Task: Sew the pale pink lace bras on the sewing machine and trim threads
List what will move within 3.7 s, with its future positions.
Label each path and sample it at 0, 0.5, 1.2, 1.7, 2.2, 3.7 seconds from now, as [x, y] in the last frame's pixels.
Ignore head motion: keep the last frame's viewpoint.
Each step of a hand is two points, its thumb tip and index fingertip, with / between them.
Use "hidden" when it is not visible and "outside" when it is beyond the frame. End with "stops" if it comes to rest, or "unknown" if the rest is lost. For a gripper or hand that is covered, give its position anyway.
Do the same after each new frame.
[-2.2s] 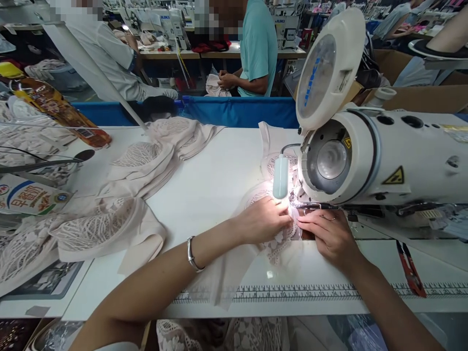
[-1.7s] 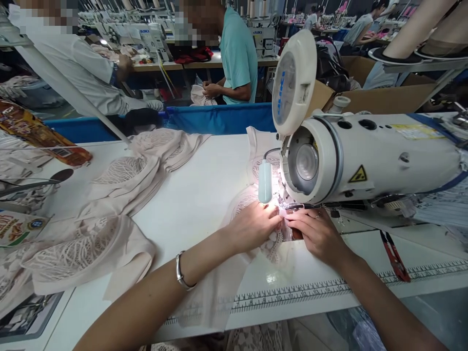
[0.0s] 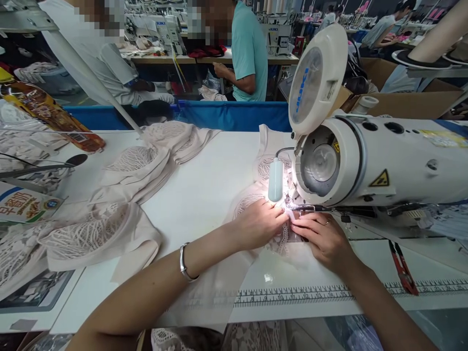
pale pink lace bra: [259, 200] [258, 197] [254, 201] [254, 197] [253, 192] hidden
red and black thread snips: [404, 269] [404, 269] [404, 269] [404, 269] [404, 269] [392, 256]
left hand: [278, 224]/[276, 223] [281, 227]/[276, 213] [287, 239]/[287, 237] [278, 230]/[290, 227] [272, 221]/[288, 223] unknown
right hand: [309, 227]/[291, 228] [308, 223]/[290, 220] [319, 228]/[303, 233] [317, 225]/[300, 225] [312, 222]/[296, 218] [395, 270]/[386, 261]

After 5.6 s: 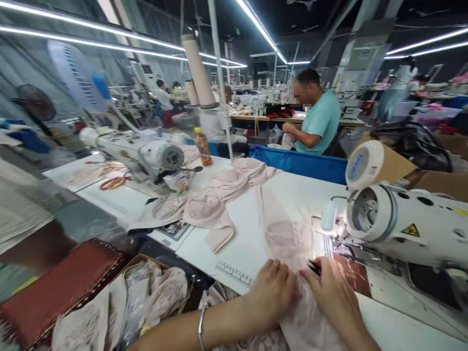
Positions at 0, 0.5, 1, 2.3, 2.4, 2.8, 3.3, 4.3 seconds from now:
pale pink lace bra: [294, 268] [271, 279] outside outside outside outside outside outside
red and black thread snips: [314, 267] hidden hidden outside outside outside outside outside
left hand: [291, 286]/[289, 279] outside outside [310, 322]/[282, 323] [309, 321]/[281, 323] [319, 325]/[288, 325] outside outside

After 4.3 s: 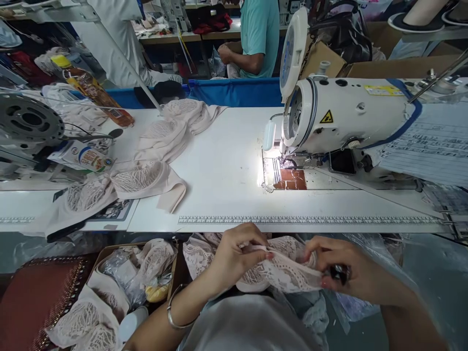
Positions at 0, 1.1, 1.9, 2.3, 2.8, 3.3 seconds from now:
pale pink lace bra: [282, 268] [270, 255] [291, 263] [293, 258] [306, 265] [298, 262]
red and black thread snips: [339, 272] [334, 253] [332, 264] [343, 250] [343, 254] hidden
left hand: [278, 254]/[270, 254] [255, 240]/[253, 240] [298, 254]/[285, 259] [299, 251]/[284, 256] [313, 261]/[310, 247] [320, 241]/[310, 250]
right hand: [316, 280]/[326, 284] [314, 241]/[310, 241] [307, 261]/[316, 255] [321, 243]/[324, 254] [319, 244]/[325, 249] [334, 238]/[321, 249]

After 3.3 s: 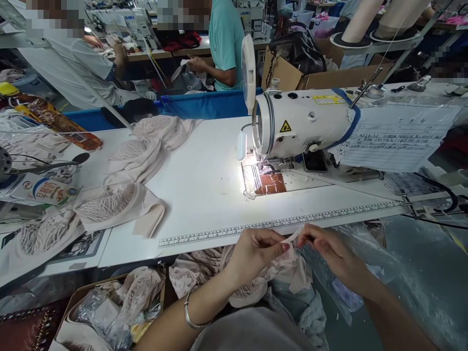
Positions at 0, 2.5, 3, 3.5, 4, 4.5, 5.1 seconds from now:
pale pink lace bra: [282, 268] [222, 277] stops
pale pink lace bra: [78, 215] [89, 223] [87, 220] [132, 233] [211, 218] [226, 202] [221, 214]
red and black thread snips: hidden hidden hidden hidden [257, 202] [252, 208] [247, 217]
left hand: [296, 244]/[291, 253] [84, 231]/[77, 217] [1, 255]/[11, 254] [164, 192]/[168, 166] [240, 219]/[241, 228] [240, 210]/[230, 227] [212, 197]/[224, 198]

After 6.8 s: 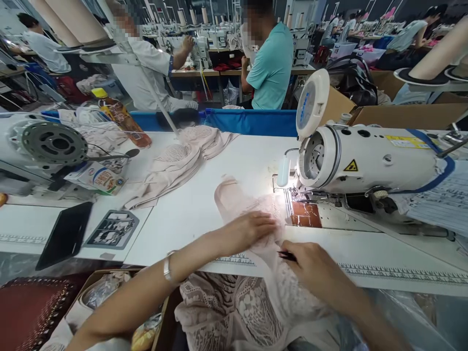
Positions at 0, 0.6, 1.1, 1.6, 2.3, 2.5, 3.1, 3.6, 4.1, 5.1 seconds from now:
pale pink lace bra: [269, 249] [308, 243] [308, 242] [301, 243] [302, 246] [301, 248] [301, 249] [300, 246] stops
red and black thread snips: [287, 256] [340, 206] [334, 208] [309, 210] [304, 213] [300, 216] [296, 218] [298, 217] [297, 218] [304, 216]
left hand: [262, 235]/[272, 231] [297, 243]/[303, 228] [296, 240]/[304, 229] [296, 225]/[295, 210] [299, 229]/[294, 211] [299, 228]/[294, 213] [298, 227]/[292, 215] [297, 226]/[294, 209] [297, 225]/[295, 205] [291, 233]/[299, 221]
right hand: [288, 254]/[286, 261] [344, 203]/[340, 205] [325, 204]/[326, 205] [301, 207]/[303, 211] [302, 210]/[302, 213] [301, 210]/[296, 210] [300, 212]/[294, 206] [305, 212]/[294, 205] [307, 215]/[294, 204] [304, 212]/[295, 204]

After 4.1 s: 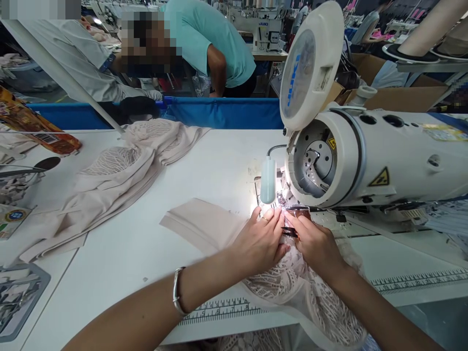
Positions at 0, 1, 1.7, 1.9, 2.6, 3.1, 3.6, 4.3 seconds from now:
pale pink lace bra: [296, 273] [299, 270] [288, 258] [288, 261] [290, 252] [287, 247] stops
red and black thread snips: [290, 232] [297, 230] [308, 242] [309, 268] [302, 237] [302, 231] [316, 231] [312, 244]
left hand: [291, 243]/[285, 216] [283, 253]/[292, 236] [281, 240]/[277, 236] unknown
right hand: [301, 228]/[284, 214] [297, 224]/[285, 215] [311, 238]/[297, 234] [311, 255]/[310, 264] [309, 235]/[285, 212] [308, 228]/[284, 216] [316, 223]/[313, 217] [323, 236]/[297, 224]

